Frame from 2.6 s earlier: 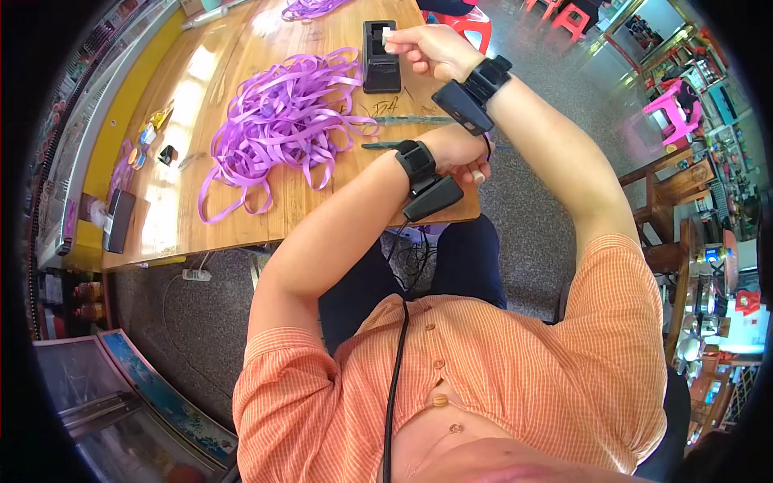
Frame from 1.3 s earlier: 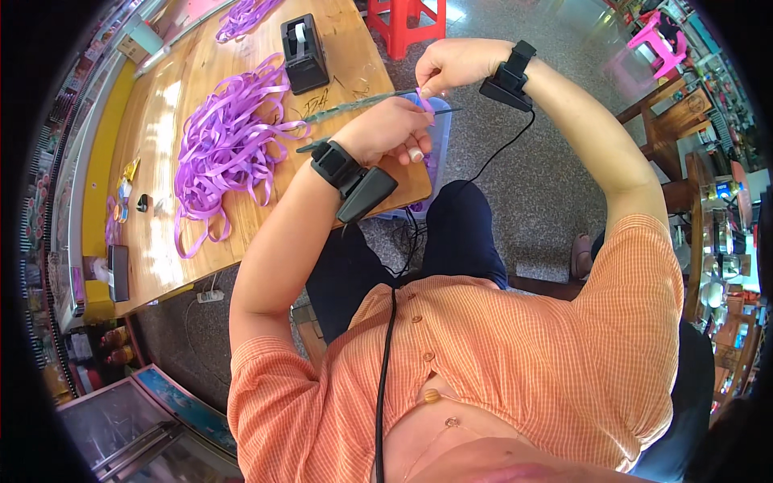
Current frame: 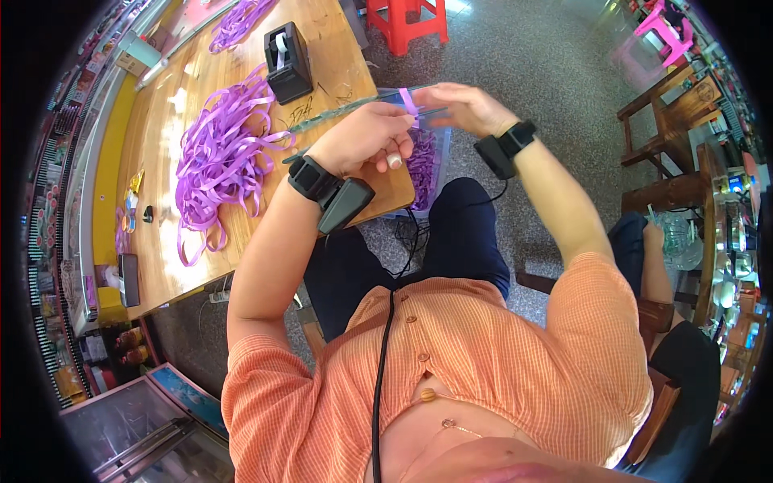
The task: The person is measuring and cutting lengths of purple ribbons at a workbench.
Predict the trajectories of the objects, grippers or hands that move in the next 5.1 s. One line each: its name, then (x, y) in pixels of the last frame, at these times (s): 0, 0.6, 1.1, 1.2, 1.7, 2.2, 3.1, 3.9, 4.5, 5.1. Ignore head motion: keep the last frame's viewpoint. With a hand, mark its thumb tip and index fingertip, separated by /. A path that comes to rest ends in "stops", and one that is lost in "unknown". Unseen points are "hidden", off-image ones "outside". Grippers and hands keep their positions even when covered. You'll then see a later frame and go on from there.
purple ribbon: (409, 104) (410, 107) (411, 107) (410, 106) (414, 110) (413, 105) (441, 120) hidden hidden hidden
purple ribbon: hidden hidden hidden hidden hidden hidden hidden (264, 131) (323, 68) (409, 32)
left hand: (410, 120)/(413, 134) (413, 117)/(415, 131) (411, 118)/(415, 128) (412, 119)/(416, 129) (414, 119)/(414, 134) (417, 119)/(416, 133) (270, 93)/(279, 90) (245, 133)/(242, 119) (207, 84)/(229, 83) (379, 45)/(378, 48)
right hand: (433, 96)/(421, 96) (409, 103)/(391, 107) (423, 73)/(391, 100) (428, 71)/(403, 105) (404, 90)/(417, 94) (421, 97)/(416, 99) (447, 103)/(442, 109) (293, 131)/(283, 126) (392, 14)/(384, 5) (445, 38)/(424, 29)

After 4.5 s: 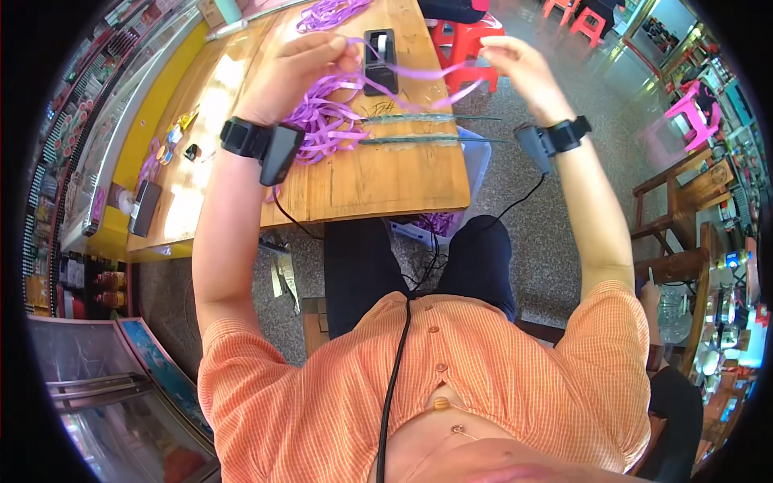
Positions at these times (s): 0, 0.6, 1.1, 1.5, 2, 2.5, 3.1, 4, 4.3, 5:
purple ribbon: (425, 75) (503, 70) (527, 111) (528, 100) (509, 142) (471, 125) (463, 172) (462, 177) stops
left hand: (335, 44)/(351, 54) (485, 72)/(478, 75) (513, 89)/(513, 88) (522, 93)/(519, 89) (484, 107)/(488, 106) (461, 116)/(477, 111) (458, 115)/(474, 111) (456, 245)/(454, 243) (451, 251)/(454, 248) (460, 236)/(460, 238)
right hand: (485, 53)/(478, 43) (525, 83)/(511, 72) (539, 113)/(537, 88) (527, 105)/(519, 93) (510, 120)/(502, 113) (468, 127)/(461, 120) (451, 226)/(450, 235) (452, 241)/(446, 249) (457, 223)/(455, 230) (459, 256)/(458, 264)

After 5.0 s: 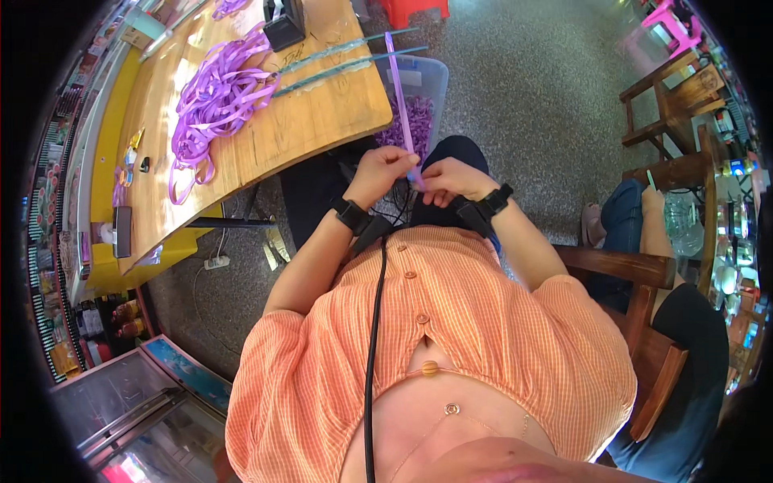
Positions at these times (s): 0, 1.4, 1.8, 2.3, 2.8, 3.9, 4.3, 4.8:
purple ribbon: (401, 104) (409, 107) (420, 116) (414, 100) (380, 13) (394, 58) (393, 55) (401, 80)
left hand: (414, 160)/(416, 162) (428, 165)/(427, 172) (444, 215)/(442, 209) (444, 190)/(456, 184) outside (391, 33)/(379, 35) stops
right hand: (417, 181)/(421, 190) (395, 62)/(387, 63) (399, 63)/(391, 73) (433, 120)/(404, 106) outside (405, 83)/(402, 83) (387, 92)/(390, 85) (405, 130)/(403, 126)

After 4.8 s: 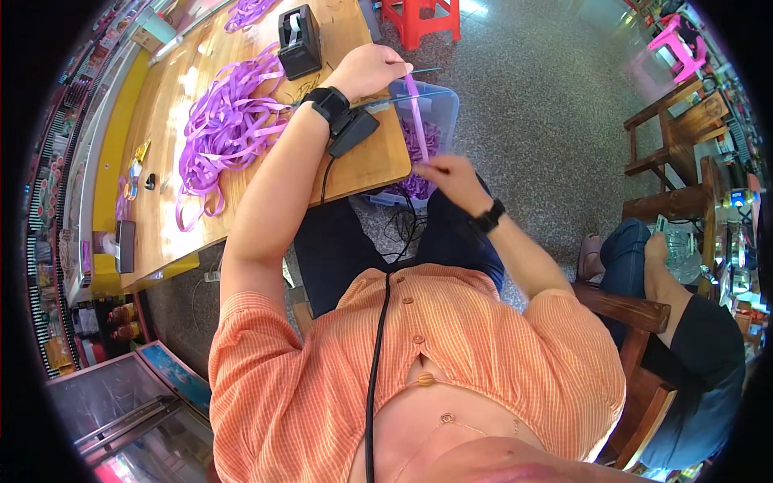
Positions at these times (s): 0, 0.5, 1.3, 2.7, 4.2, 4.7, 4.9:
purple ribbon: (418, 118) (427, 127) (411, 60) (415, 62) (412, 85) stops
left hand: (409, 68)/(397, 69) (411, 68)/(400, 71) (405, 66)/(403, 68) (395, 57)/(396, 60) (410, 67)/(401, 72) (410, 88)/(401, 99) (408, 86)/(404, 101)
right hand: (419, 170)/(417, 165) (439, 189)/(423, 178) (401, 43)/(391, 35) (410, 37)/(404, 26) (411, 103)/(405, 107) (416, 105)/(409, 110) (419, 103)/(411, 108)

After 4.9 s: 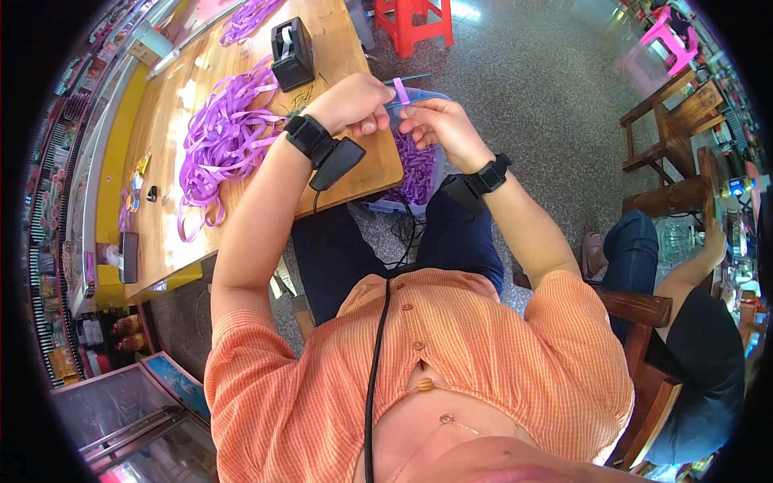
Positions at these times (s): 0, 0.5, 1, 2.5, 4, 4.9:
left hand: (397, 94)/(394, 109) (407, 96)/(410, 112) (410, 113)/(422, 117) (407, 105)/(412, 116) (405, 106)/(407, 120) (404, 104)/(406, 121)
right hand: (409, 110)/(401, 116) (378, 52)/(379, 60) (285, 46)/(294, 49) (406, 80)/(414, 83) (426, 73)/(409, 63) (405, 91)/(386, 97)

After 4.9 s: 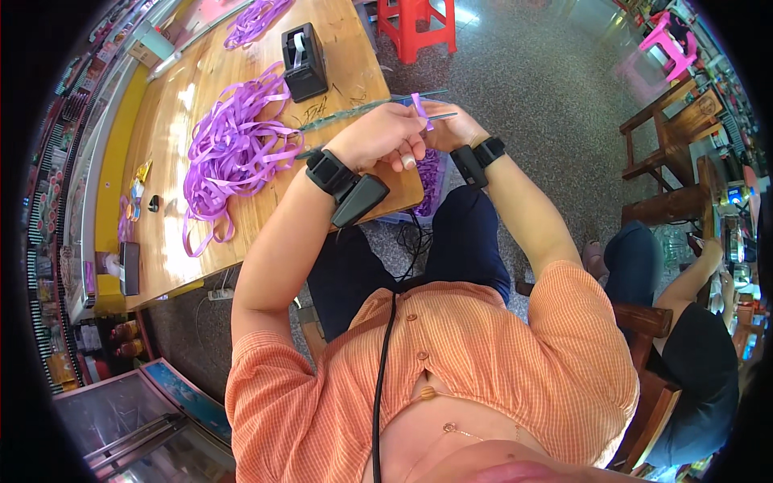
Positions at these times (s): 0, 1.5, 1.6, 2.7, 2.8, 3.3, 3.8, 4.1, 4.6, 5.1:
purple ribbon: (422, 111) (423, 121) (424, 120) (419, 115) (421, 117) (414, 113) (419, 111) (466, 117) (441, 126) (450, 126)
left hand: (424, 121)/(425, 138) (447, 100)/(401, 111) (444, 97)/(401, 108) (420, 95)/(422, 92) (421, 96)/(426, 87) (411, 85)/(409, 71) (393, 95)/(395, 89) (399, 96)/(401, 90) (405, 96)/(405, 88) (432, 125)/(434, 116)
right hand: (420, 105)/(400, 110) (427, 98)/(413, 104) (427, 98)/(413, 104) (430, 110)/(415, 117) (430, 109)/(417, 118) (422, 106)/(401, 109) (422, 92)/(401, 106) (468, 92)/(459, 99) (443, 133)/(436, 129) (441, 130)/(441, 108)

